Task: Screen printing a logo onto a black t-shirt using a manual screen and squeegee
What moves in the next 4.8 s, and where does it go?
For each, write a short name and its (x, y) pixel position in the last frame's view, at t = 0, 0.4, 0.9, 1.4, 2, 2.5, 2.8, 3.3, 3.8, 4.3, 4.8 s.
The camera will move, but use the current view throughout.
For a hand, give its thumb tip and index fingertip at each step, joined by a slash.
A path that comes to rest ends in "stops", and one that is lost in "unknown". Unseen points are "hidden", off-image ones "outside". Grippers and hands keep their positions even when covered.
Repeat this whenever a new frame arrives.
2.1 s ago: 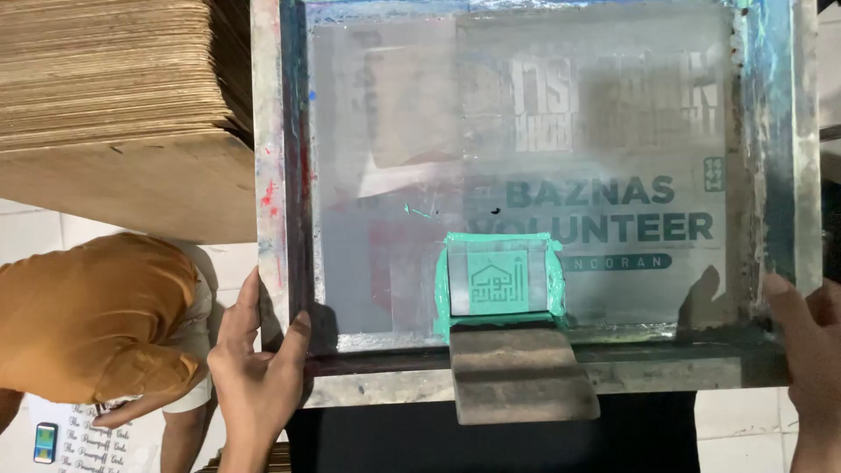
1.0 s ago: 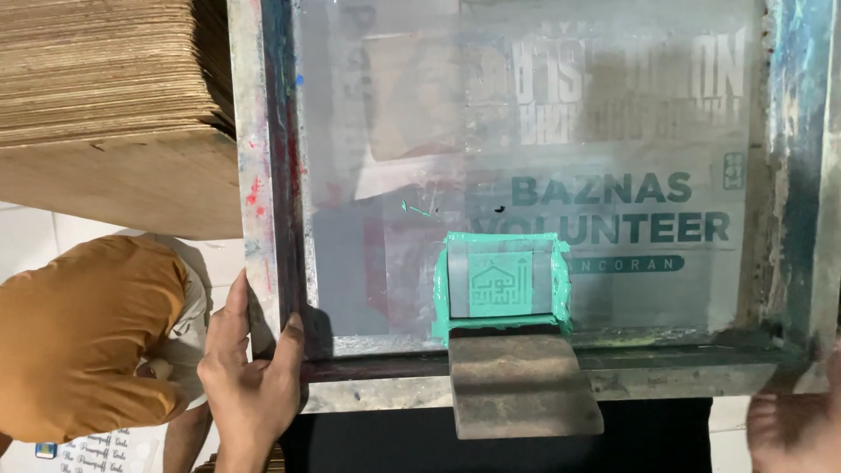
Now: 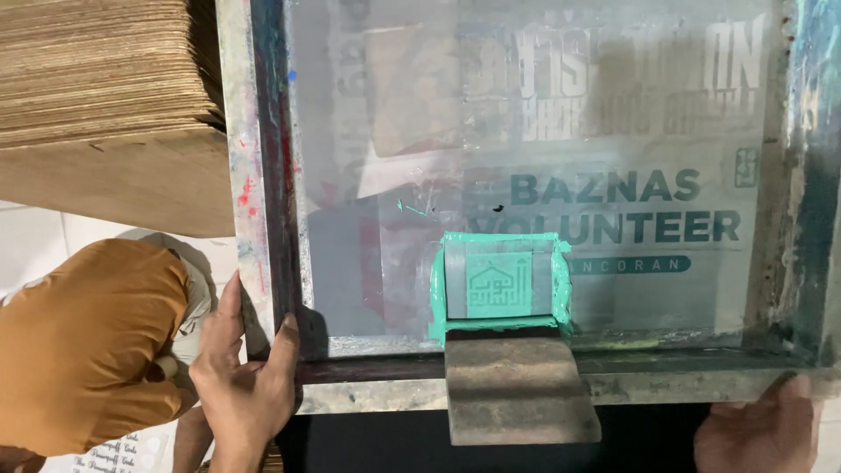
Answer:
metal screen printing frame: (541, 177) (541, 180) (540, 178) (542, 178) (542, 178) (539, 176) (532, 175) (508, 184) (507, 189) (514, 181) (527, 172)
wooden squeegee: (518, 386) (518, 386) (518, 386) (518, 386) (518, 386) (518, 386) (505, 336) (651, 292) (636, 293) (510, 324) (515, 341)
right hand: (801, 383)/(764, 395) (795, 392)/(780, 436) (799, 389)/(783, 440) (801, 378)/(783, 424) (801, 377)/(823, 343) (556, 468)/(579, 383) (540, 353)/(528, 321) (650, 303)/(689, 283) (626, 305)/(672, 311) (542, 355)/(541, 321) (548, 355)/(537, 325)

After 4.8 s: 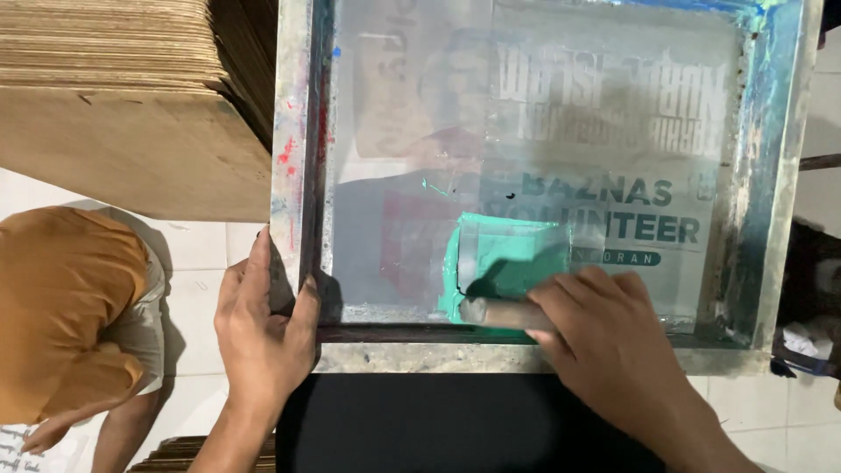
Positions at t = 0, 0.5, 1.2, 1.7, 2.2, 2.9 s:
wooden squeegee: (515, 313) (508, 315) (505, 348) (512, 352) (512, 352) (518, 241)
right hand: (542, 327)/(533, 301) (552, 332)/(521, 297) (527, 381)/(516, 330) (724, 238)/(745, 268) (713, 259)/(778, 231) (546, 269)/(537, 236)

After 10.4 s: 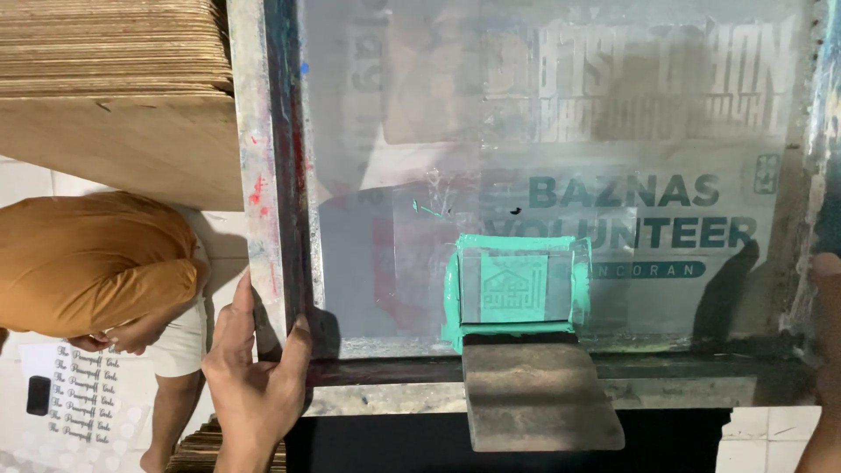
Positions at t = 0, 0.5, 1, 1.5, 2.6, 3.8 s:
wooden squeegee: (536, 392) (536, 392) (536, 392) (536, 392) (529, 337) (524, 372)
right hand: (807, 262)/(789, 300) (790, 269)/(775, 282) (807, 256)/(832, 229) (792, 262)/(806, 317) (570, 365)/(557, 322) (564, 387)/(536, 362)

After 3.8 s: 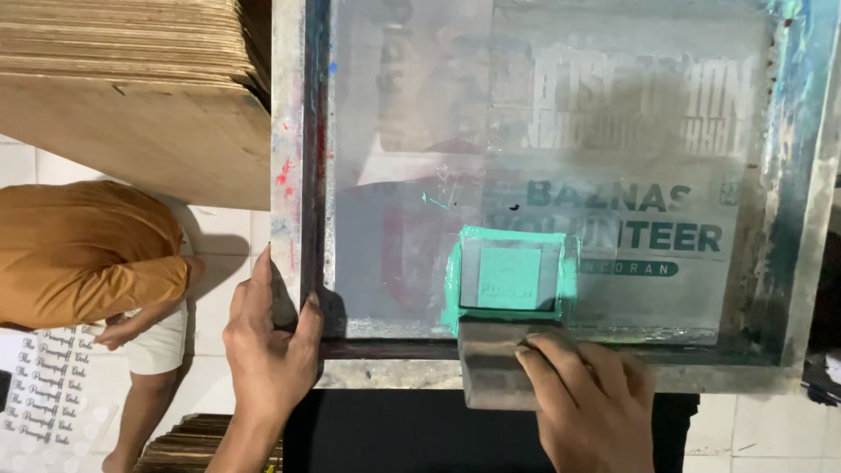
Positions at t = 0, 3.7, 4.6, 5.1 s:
metal screen printing frame: (549, 173) (655, 265) (550, 175) (544, 180)
wooden squeegee: (513, 360) outside (522, 364) (522, 364)
left hand: (307, 305)/(263, 250) (351, 404)/(316, 336) (303, 297)/(260, 243) (305, 296)/(257, 244)
right hand: (549, 373)/(524, 349) outside (771, 278)/(787, 310) (767, 292)/(777, 313)

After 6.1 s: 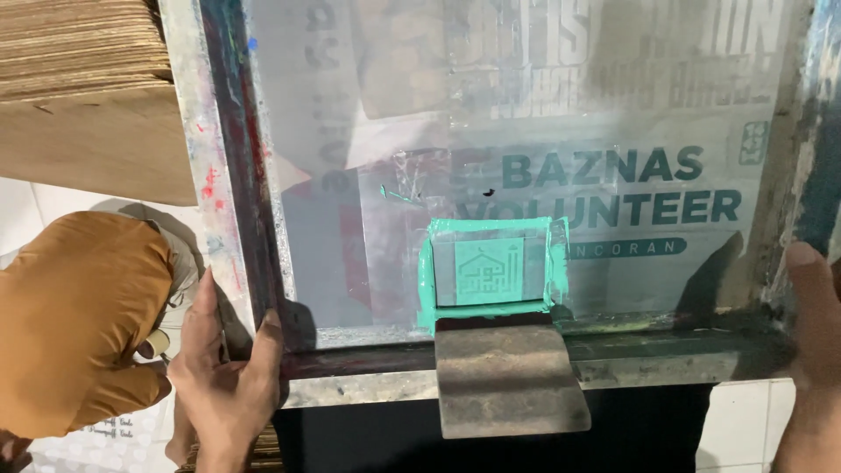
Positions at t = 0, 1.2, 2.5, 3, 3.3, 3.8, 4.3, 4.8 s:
metal screen printing frame: (528, 155) (530, 153) (529, 151) (532, 145) (528, 145) (527, 146) (531, 143) (513, 148)
wooden squeegee: (509, 377) (509, 377) (509, 377) (509, 377) (509, 377) (509, 377) (509, 377) (506, 325)
right hand: (782, 266)/(807, 289) (784, 239)/(783, 239) (806, 242)/(812, 281) (818, 284)/outside (798, 295)/(834, 273) (795, 288)/(815, 263) (744, 310)/(821, 287) (563, 344)/(542, 307)

